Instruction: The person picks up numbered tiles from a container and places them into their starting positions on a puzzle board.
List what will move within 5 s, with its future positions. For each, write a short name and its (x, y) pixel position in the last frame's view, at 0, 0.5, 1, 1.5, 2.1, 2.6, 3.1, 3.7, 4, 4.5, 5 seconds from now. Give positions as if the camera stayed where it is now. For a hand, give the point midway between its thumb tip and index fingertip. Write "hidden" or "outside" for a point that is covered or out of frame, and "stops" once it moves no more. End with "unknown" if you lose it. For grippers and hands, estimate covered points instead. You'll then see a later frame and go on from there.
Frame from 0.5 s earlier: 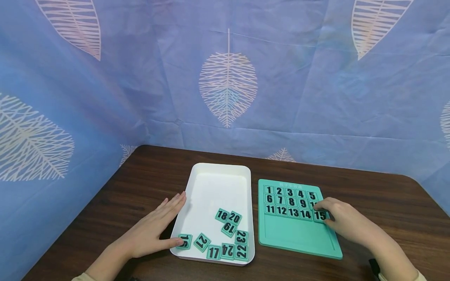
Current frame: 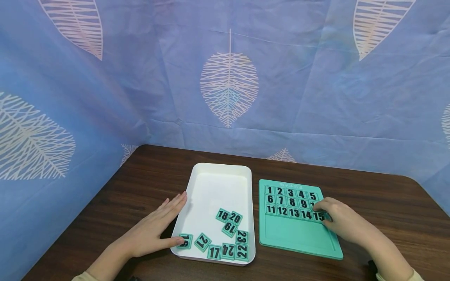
right hand: (322, 218) (321, 218) (310, 211) (259, 212) (234, 226) (232, 230) (231, 225) (231, 229) (230, 227) (199, 234) (189, 242)

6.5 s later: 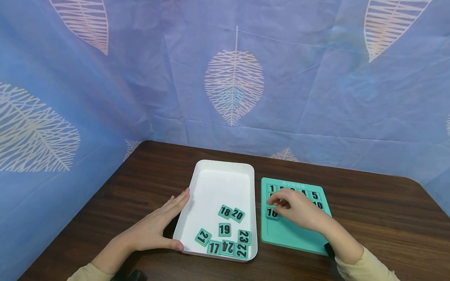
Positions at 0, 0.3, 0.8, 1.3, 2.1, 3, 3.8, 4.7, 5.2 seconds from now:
teal number 17 tile: (214, 247) (214, 247) (214, 247) (214, 247) (214, 247) (214, 247) (215, 248) (274, 208) (288, 221)
right hand: (274, 207) (279, 211) (278, 214) (279, 213) (266, 208) (219, 246) (220, 245) (281, 205) (292, 214)

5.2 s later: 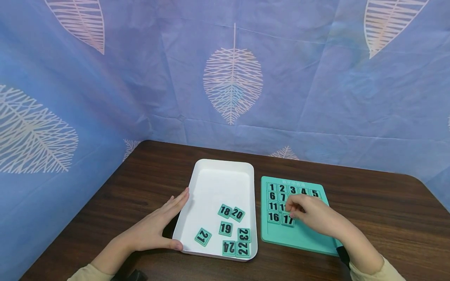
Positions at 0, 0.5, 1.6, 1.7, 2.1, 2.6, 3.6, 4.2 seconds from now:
teal number 18 tile: (225, 211) (225, 211) (225, 211) (225, 211) (225, 211) (225, 211) (225, 210) (235, 204)
right hand: (292, 213) (292, 215) (290, 214) (290, 214) (290, 215) (283, 212) (228, 213) (239, 205)

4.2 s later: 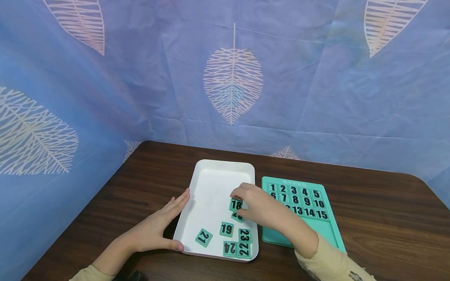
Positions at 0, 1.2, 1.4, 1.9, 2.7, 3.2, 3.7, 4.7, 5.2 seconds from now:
teal number 18 tile: (236, 205) (301, 219) stops
teal number 19 tile: (226, 229) (226, 229) (226, 229) (226, 229) (226, 229) (226, 229) (227, 228) (249, 218) (287, 207)
right hand: (240, 205) (303, 221) (303, 224) (302, 223) (295, 218) (246, 218) (231, 228) (254, 220) (290, 209)

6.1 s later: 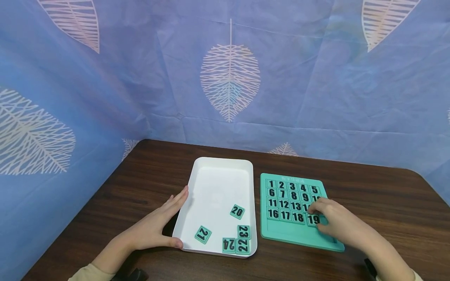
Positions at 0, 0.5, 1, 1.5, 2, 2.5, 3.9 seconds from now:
right hand: (317, 221) (314, 222) (313, 222) (293, 213) (254, 209) (242, 209) (241, 212)

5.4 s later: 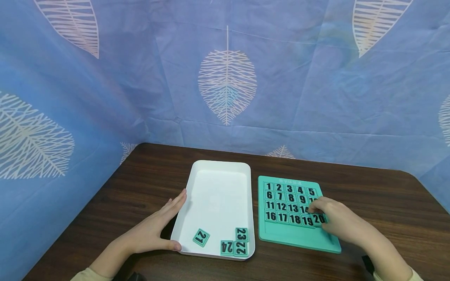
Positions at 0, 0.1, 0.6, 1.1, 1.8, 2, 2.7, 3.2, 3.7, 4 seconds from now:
right hand: (321, 220) (323, 221) (324, 224) (323, 224) (321, 223) (314, 220) (255, 215) (219, 227) (205, 240) (205, 241)

